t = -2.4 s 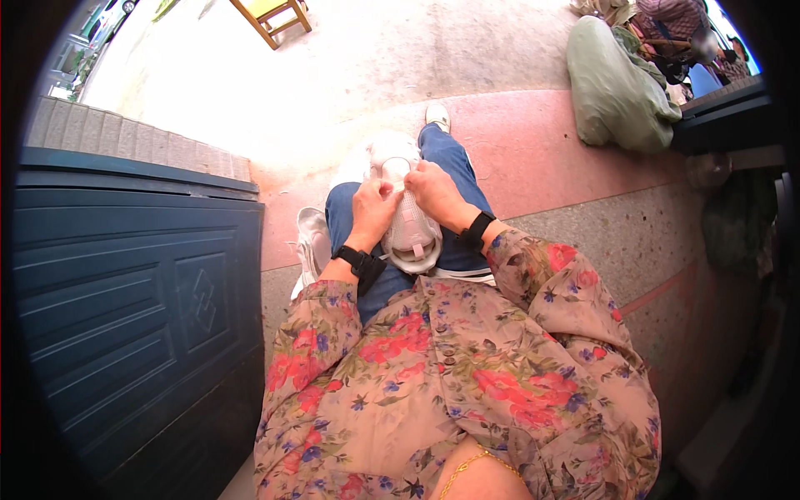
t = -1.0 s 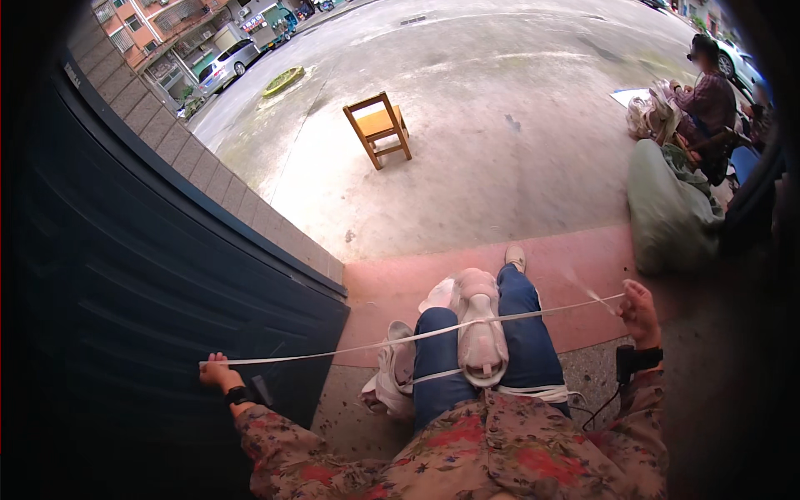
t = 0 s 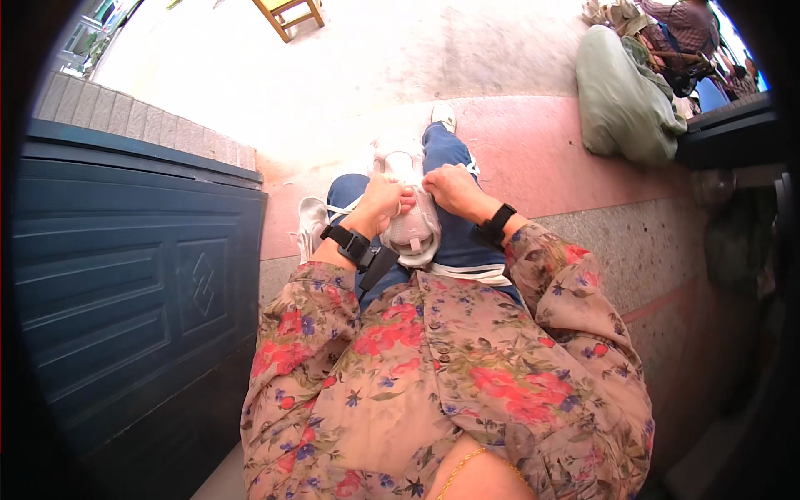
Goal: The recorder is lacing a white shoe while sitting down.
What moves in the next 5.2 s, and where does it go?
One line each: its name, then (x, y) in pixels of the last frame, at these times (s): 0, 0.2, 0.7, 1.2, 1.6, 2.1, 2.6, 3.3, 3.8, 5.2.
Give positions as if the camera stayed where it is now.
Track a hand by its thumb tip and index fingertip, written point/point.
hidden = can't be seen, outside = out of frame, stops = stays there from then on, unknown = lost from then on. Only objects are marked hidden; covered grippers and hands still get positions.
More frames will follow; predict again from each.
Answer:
white shoelace: (415, 187) (414, 183) (410, 180) (417, 182) (415, 180) (397, 185) (392, 173) (399, 182) (396, 187) (413, 191)
left hand: (407, 186)/(411, 189) (408, 177)/(413, 180) (401, 179)/(404, 176) (416, 190)/(408, 192) (410, 192)/(407, 192) (365, 201)/(369, 196) (384, 184)/(381, 187) (394, 186)/(385, 188) (387, 197)/(387, 197) (412, 194)/(412, 197)
right hand: (431, 187)/(431, 191) (429, 183)/(428, 183) (420, 177)/(421, 174) (426, 195)/(429, 190) (424, 196)/(425, 194) (384, 278)/(377, 278) (402, 178)/(405, 176) (411, 178)/(417, 185) (395, 200)/(402, 201) (417, 184)/(406, 181)

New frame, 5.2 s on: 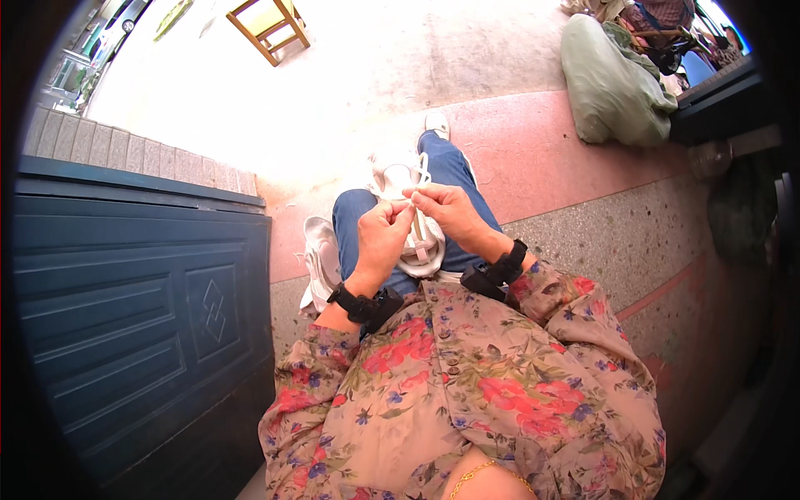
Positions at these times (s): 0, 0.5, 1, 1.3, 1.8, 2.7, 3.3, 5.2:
white shoelace: (411, 204) (414, 193) (432, 162) (443, 150) (462, 163) (427, 145) (427, 157) (397, 192)
left hand: (411, 207)/(411, 210) (395, 202)/(389, 197) (389, 186)/(392, 181) (415, 185)/(420, 175) (415, 190)/(416, 182) (432, 184)/(430, 166) (403, 169)/(405, 161) (307, 169)/(316, 190)
right hand: (415, 197)/(404, 194) (412, 172)/(398, 175) (242, 4)/(215, 36) unknown

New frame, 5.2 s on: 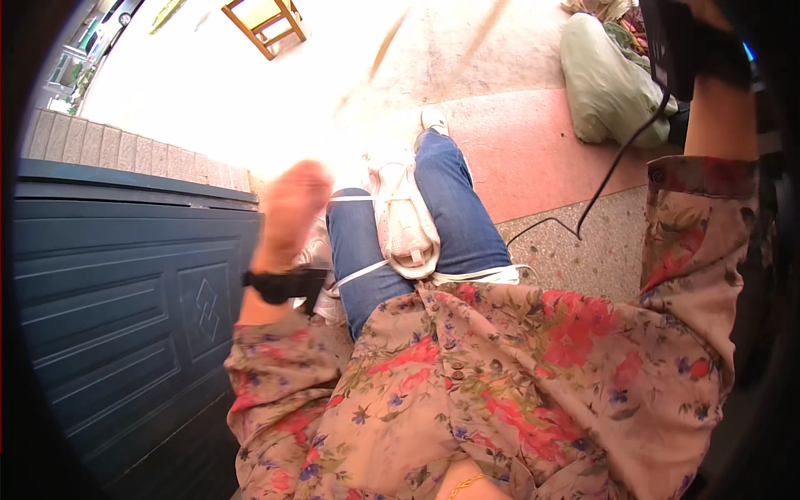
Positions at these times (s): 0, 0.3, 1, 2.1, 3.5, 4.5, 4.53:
white shoelace: (390, 196) (384, 204) (399, 199) (397, 199) (404, 195) (414, 197) (418, 196)
left hand: (296, 173)/(305, 195) (148, 287)/(153, 292) (377, 209)/(373, 208) (386, 217)/(377, 216) (394, 193)/(388, 184) (382, 200)/(384, 188) (383, 203)/(385, 192)

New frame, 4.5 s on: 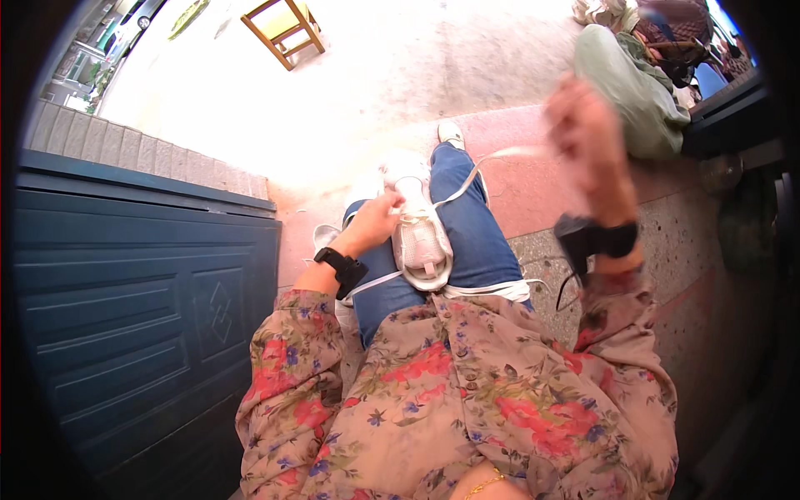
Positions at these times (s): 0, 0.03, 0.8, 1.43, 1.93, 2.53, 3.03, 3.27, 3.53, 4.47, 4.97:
white shoelace: (432, 207) (436, 207) (436, 210) (424, 217) (442, 193) (417, 222) (420, 220) (416, 221) (416, 221) (428, 217) (429, 194)
left hand: (401, 210)/(403, 200) (402, 214)/(404, 203) (389, 214)/(390, 205) (391, 216)/(395, 209) (445, 225)/(449, 221) (277, 215)/(285, 215) (396, 239)/(397, 235) (391, 233)/(392, 236) (395, 228)/(391, 234) (415, 218)/(410, 216) (426, 196)/(419, 185)
right hand: (568, 99)/(556, 109) (538, 119)/(526, 124) (413, 233)/(414, 229) (647, 62)/(659, 116) unknown

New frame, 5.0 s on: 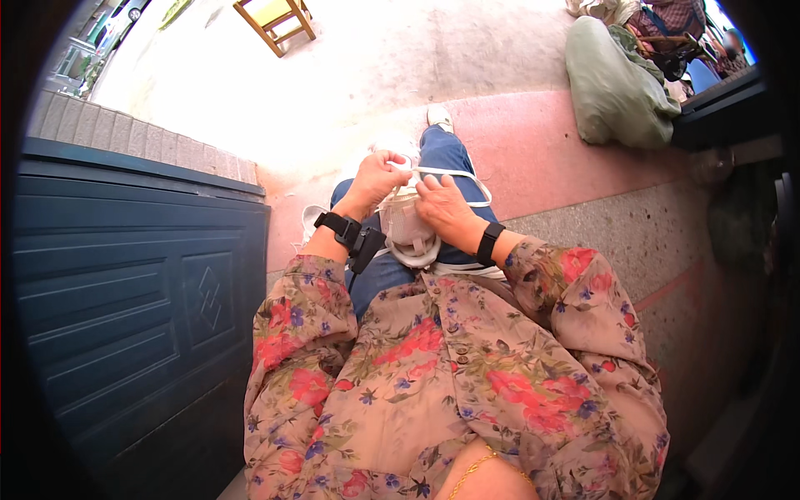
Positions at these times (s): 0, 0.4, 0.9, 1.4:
white shoelace: (415, 174) (436, 189) (414, 203) (430, 203)
left hand: (412, 176)/(405, 166) (432, 188)/(423, 175) (384, 202)/(387, 184) (380, 202)/(383, 180)
right hand: (428, 208)/(426, 203) (589, 96)/(586, 83) (438, 165)/(441, 180) (398, 215)/(394, 220)

